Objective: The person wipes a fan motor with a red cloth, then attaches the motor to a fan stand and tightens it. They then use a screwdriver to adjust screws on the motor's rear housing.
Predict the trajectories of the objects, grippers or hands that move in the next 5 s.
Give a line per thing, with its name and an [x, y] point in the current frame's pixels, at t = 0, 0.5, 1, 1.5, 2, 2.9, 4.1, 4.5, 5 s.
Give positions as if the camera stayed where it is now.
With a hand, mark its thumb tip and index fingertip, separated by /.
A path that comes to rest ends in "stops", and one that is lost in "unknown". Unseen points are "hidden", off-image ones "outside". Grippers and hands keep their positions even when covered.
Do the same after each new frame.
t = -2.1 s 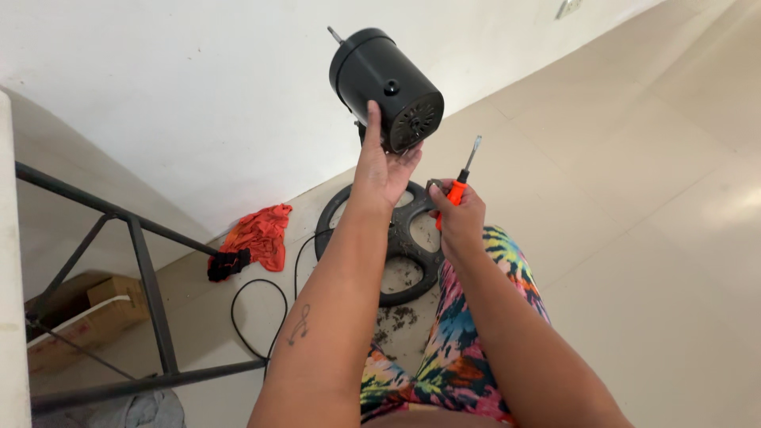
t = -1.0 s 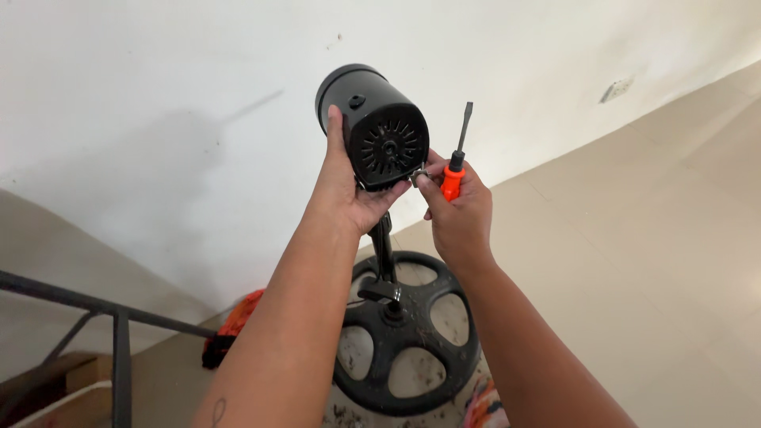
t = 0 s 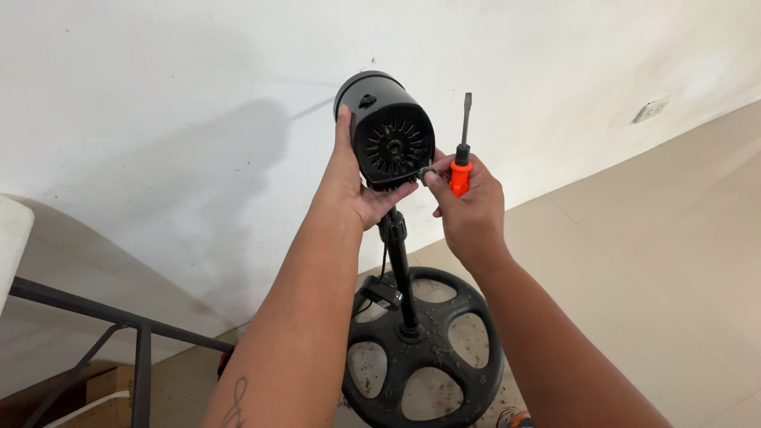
black fan motor: [385, 128] [386, 131] [391, 136] [406, 163] [396, 138] [406, 138] [428, 155] [439, 166] [435, 165]
orange-handled screwdriver: [461, 162] [466, 158] [463, 178] [515, 193] [474, 205] [452, 174] [494, 189] [501, 203] [486, 196]
small metal bracket with screw: [427, 171] [429, 170] [426, 187] [472, 194] [435, 206] [418, 183] [451, 197] [462, 211] [458, 211]
left hand: [339, 105]/[381, 143] [341, 105]/[387, 141] [346, 112]/[399, 145] [374, 141]/[415, 169] [360, 110]/[397, 141] [375, 114]/[416, 139] [412, 144]/[449, 175] [423, 161]/[458, 194] [420, 161]/[455, 193]
right hand: [429, 176]/[434, 175] [433, 173]/[439, 169] [429, 190]/[435, 187] [476, 196]/[486, 194] [437, 210]/[443, 207] [424, 183]/[430, 181] [456, 190]/[464, 199] [467, 206]/[472, 216] [462, 206]/[469, 205]

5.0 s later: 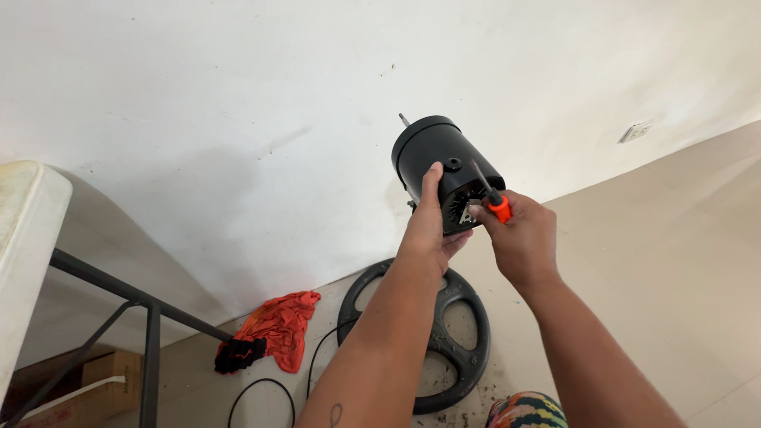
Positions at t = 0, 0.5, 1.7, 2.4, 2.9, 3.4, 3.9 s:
orange-handled screwdriver: [495, 200] [494, 204] [496, 230] [499, 233] [497, 289] [493, 279] [505, 286]
small metal bracket with screw: [467, 213] [467, 212] hidden [465, 224] [469, 227] stops
left hand: [435, 163]/[464, 197] [433, 166]/[461, 202] [468, 245]/[474, 228] [467, 240]/[470, 224] stops
right hand: [471, 208]/[478, 208] [471, 208]/[479, 209] [470, 231]/[501, 223] [467, 230]/[489, 234] [481, 288]/[499, 282] [490, 297]/[501, 268] [510, 299]/[518, 284]

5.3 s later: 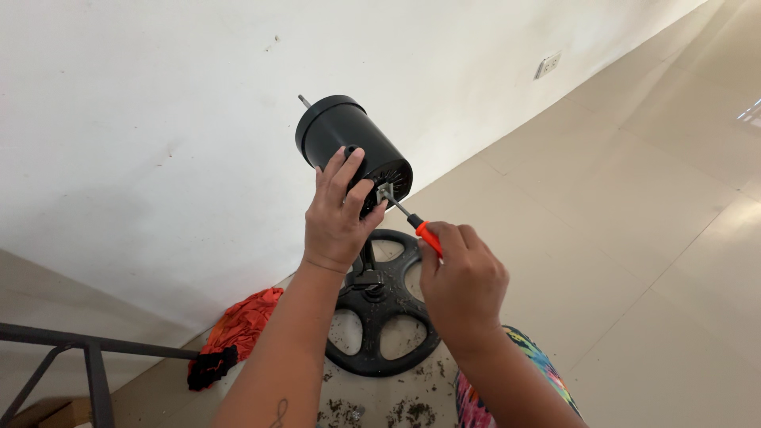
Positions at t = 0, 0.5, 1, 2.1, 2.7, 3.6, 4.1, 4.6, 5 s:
right hand: [422, 239]/[432, 230] [422, 245]/[434, 235] [408, 243]/[435, 232] [427, 234]/[432, 244] [423, 234]/[432, 240] [424, 246]/[439, 237] [414, 253]/[437, 239] [407, 247]/[438, 229] [426, 237]/[434, 233]

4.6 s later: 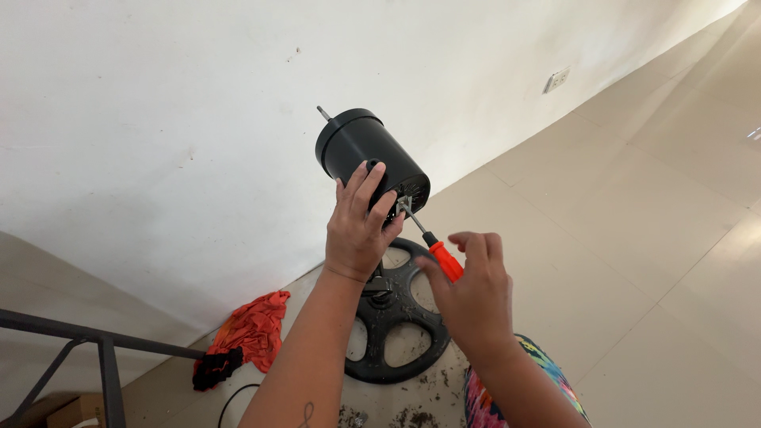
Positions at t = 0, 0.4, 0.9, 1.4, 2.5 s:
left hand: [404, 213]/[393, 193] [404, 213]/[397, 197] [403, 214]/[396, 195] [404, 215]/[397, 196] [380, 230]/[350, 221]
right hand: [423, 258]/[454, 243] [440, 250]/[449, 246] [435, 258]/[449, 248] [439, 260]/[455, 254] [451, 250]/[453, 250]

